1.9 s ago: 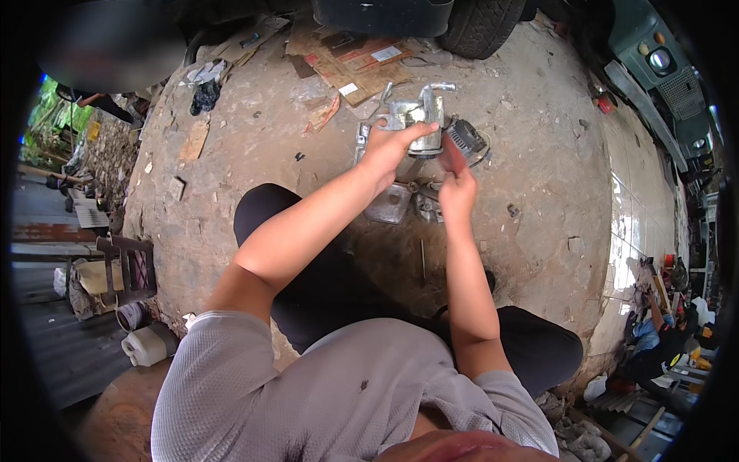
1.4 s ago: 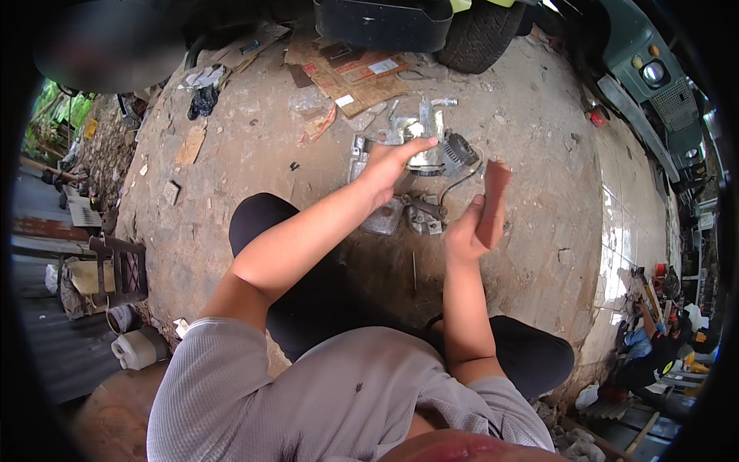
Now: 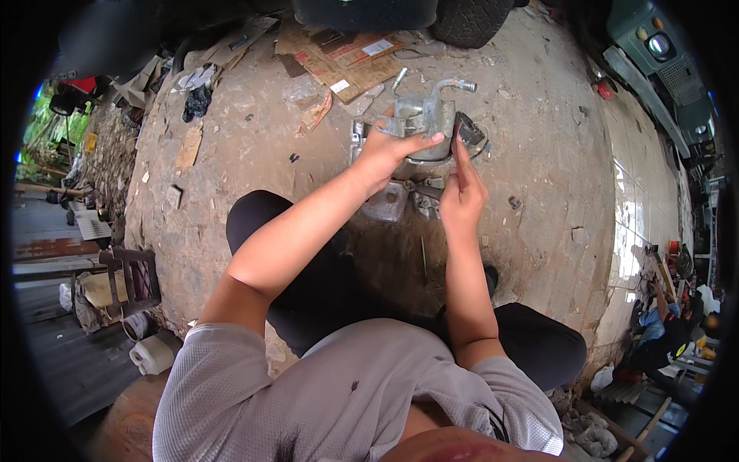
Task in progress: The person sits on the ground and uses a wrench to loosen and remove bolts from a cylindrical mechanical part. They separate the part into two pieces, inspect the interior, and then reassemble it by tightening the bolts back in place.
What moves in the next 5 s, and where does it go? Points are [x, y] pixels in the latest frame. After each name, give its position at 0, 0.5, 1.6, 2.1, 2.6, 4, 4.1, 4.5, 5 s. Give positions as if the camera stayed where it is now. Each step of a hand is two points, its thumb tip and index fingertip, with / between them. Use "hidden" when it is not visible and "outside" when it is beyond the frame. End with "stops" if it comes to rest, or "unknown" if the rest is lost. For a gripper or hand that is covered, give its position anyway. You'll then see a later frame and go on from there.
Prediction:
reddish-brown sandpaper piece: [455, 148] [455, 152] [470, 160] [472, 156] [457, 148] [445, 166] [474, 165] [467, 167] [461, 156]
left hand: [438, 139]/[426, 114] [436, 142]/[421, 107] [431, 145]/[432, 119] [435, 155]/[431, 104] [431, 137]/[413, 95] [428, 130]/[398, 96] [432, 129]/[399, 95] [440, 136]/[410, 101] [433, 119]/[402, 90]
right hand: [458, 176]/[460, 138] [447, 162]/[455, 139] [461, 164]/[464, 145] [463, 164]/[467, 140] [455, 173]/[456, 145] [443, 170]/[442, 149] [465, 171]/[471, 147] [456, 178]/[461, 153] [454, 161]/[458, 138]

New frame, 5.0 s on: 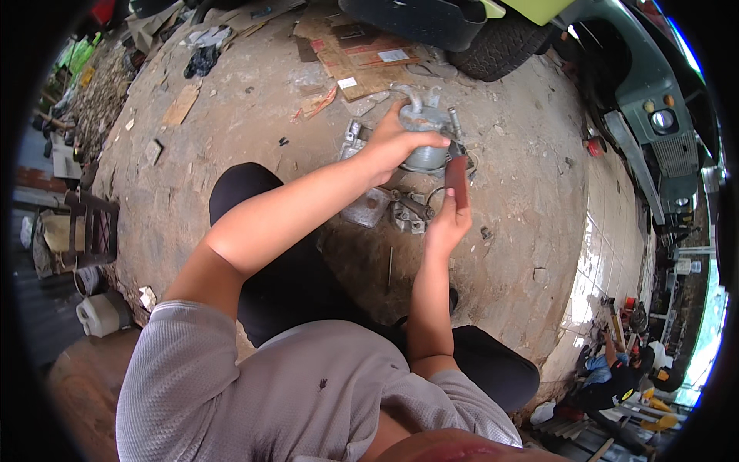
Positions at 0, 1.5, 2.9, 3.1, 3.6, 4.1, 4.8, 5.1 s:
grey metal canister with pipes: [424, 136] [435, 149] [413, 143] stops
reddish-brown sandpaper piece: [456, 181] [464, 192] [426, 176] [439, 161] [441, 168] [422, 166] [434, 169] [431, 172]
left hand: [446, 141]/[418, 106] [452, 166]/[424, 109] [433, 148]/[414, 113] [426, 142]/[412, 121] [422, 134]/[418, 125] [424, 142]/[416, 121] [429, 147]/[402, 105] [433, 146]/[410, 109]
right hand: [449, 185]/[458, 164] [459, 204]/[470, 181] [424, 193]/[426, 174] [436, 186]/[446, 162] [440, 188]/[450, 166] [424, 190]/[428, 168] [436, 193]/[445, 169] [435, 190]/[443, 166]

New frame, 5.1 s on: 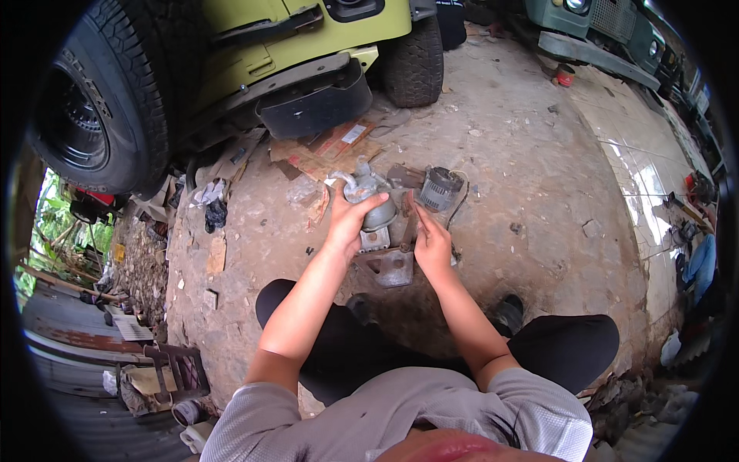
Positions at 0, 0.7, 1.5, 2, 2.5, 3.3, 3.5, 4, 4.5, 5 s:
grey metal canister with pipes: [371, 200] [372, 195] [369, 194] [365, 197] [350, 191] [351, 193] [351, 193] [351, 192] [352, 193] [367, 196]
reddish-brown sandpaper piece: [411, 209] [406, 194] [409, 207] [459, 232] [497, 225] [473, 263] stops
thin metal rod tool: [446, 306] [446, 306] [446, 306] [446, 306] [446, 306] [443, 295] [442, 291] [456, 282] [479, 213] [452, 207]
left hand: [385, 193]/[360, 175] [387, 190]/[361, 170] [386, 195]/[359, 173] [379, 191]/[352, 170] [354, 183]/[342, 167] [357, 190]/[341, 169] [360, 189]/[342, 170] [357, 187]/[339, 167] [356, 187]/[341, 170] [375, 208]/[352, 166]
right hand: [420, 221]/[412, 200] [421, 217]/[412, 193] [422, 235]/[413, 211] [460, 235]/[461, 230] [495, 230]/[494, 231] [444, 302]/[444, 303] [444, 302]/[444, 303] [450, 289]/[454, 288] [471, 212]/[469, 210] [447, 208]/[437, 206]

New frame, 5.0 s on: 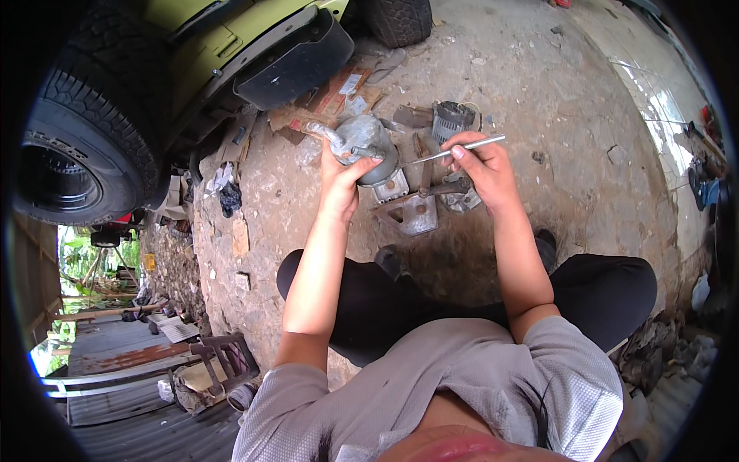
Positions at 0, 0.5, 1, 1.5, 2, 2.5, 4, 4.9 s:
grey metal canister with pipes: [367, 150] [384, 165] [390, 175] [392, 179] [392, 178] [391, 177] [395, 177] [398, 176]
thin metal rod tool: [457, 150] [463, 160] [479, 155] [480, 154] [485, 152] [477, 147] [492, 161] [501, 148]
left hand: [377, 162]/[345, 122] [391, 191]/[368, 125] [381, 197]/[379, 131] [377, 190]/[385, 142] [375, 187]/[389, 141] [377, 186]/[387, 139] [385, 187]/[388, 138] [389, 180]/[389, 142]
right hand: [456, 149]/[445, 149] [465, 155]/[458, 156] [476, 146]/[469, 148] [473, 145]/[466, 149] [475, 147]/[469, 149] [470, 146]/[464, 148] [475, 155]/[470, 153] [477, 144]/[472, 144]

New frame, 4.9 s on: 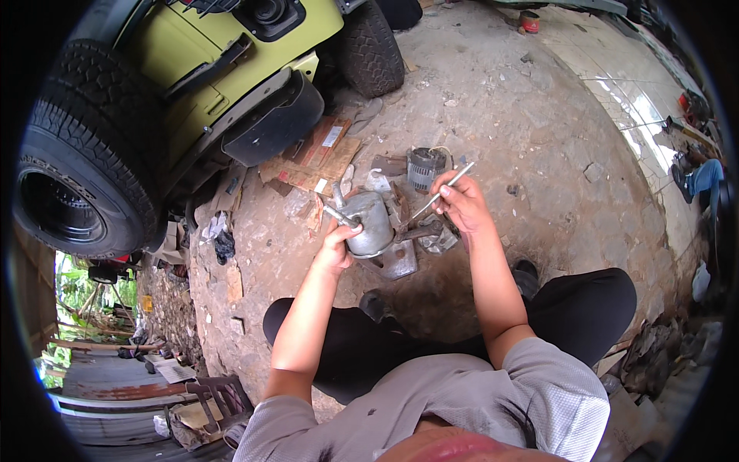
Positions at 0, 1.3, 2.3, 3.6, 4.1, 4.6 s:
grey metal canister with pipes: [366, 224] [372, 214] [372, 213] [376, 214] [373, 211] [366, 208]
left hand: [356, 229]/[359, 193] [365, 213]/[366, 184] [366, 214]/[366, 185] [374, 217]/[369, 185] [370, 211]/[369, 186] [362, 206]/[369, 190]

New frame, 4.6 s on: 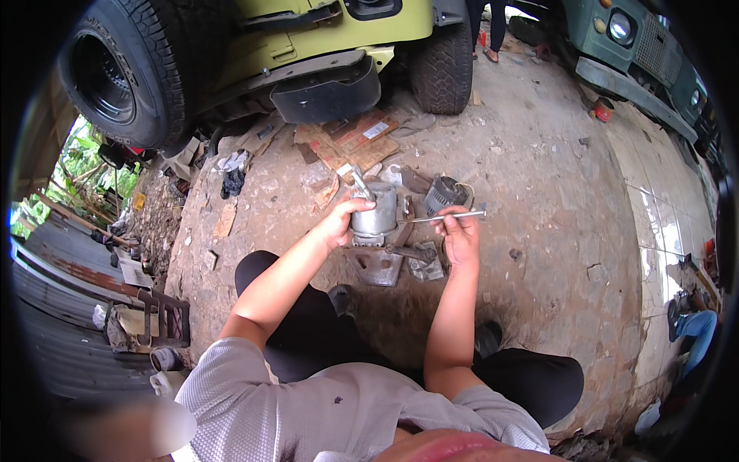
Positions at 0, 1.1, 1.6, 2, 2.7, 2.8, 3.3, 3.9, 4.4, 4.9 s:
grey metal canister with pipes: [374, 209] [369, 209] [371, 204] [370, 206] [354, 211] [353, 212] [340, 212] [337, 220] [340, 225] [362, 199]
thin metal rod tool: [448, 216] [446, 216] [439, 205] [446, 210] [444, 210] [435, 213] [421, 213] [423, 220] [426, 216] [431, 211]
left hand: [371, 206]/[384, 194] [363, 203]/[380, 192] [365, 200]/[381, 189] [364, 198]/[384, 191] [349, 205]/[368, 198] [348, 205]/[365, 199] [338, 218]/[343, 181] [323, 228]/[344, 181] [332, 231]/[350, 190] [371, 204]/[354, 172]
right hand: [448, 213]/[443, 210] [442, 212]/[438, 208] [443, 208]/[439, 205] [445, 205]/[440, 202] [443, 208]/[439, 203] [440, 209]/[435, 203] [418, 212]/[417, 208] [422, 219]/[418, 213] [419, 214]/[418, 211] [434, 208]/[429, 205]

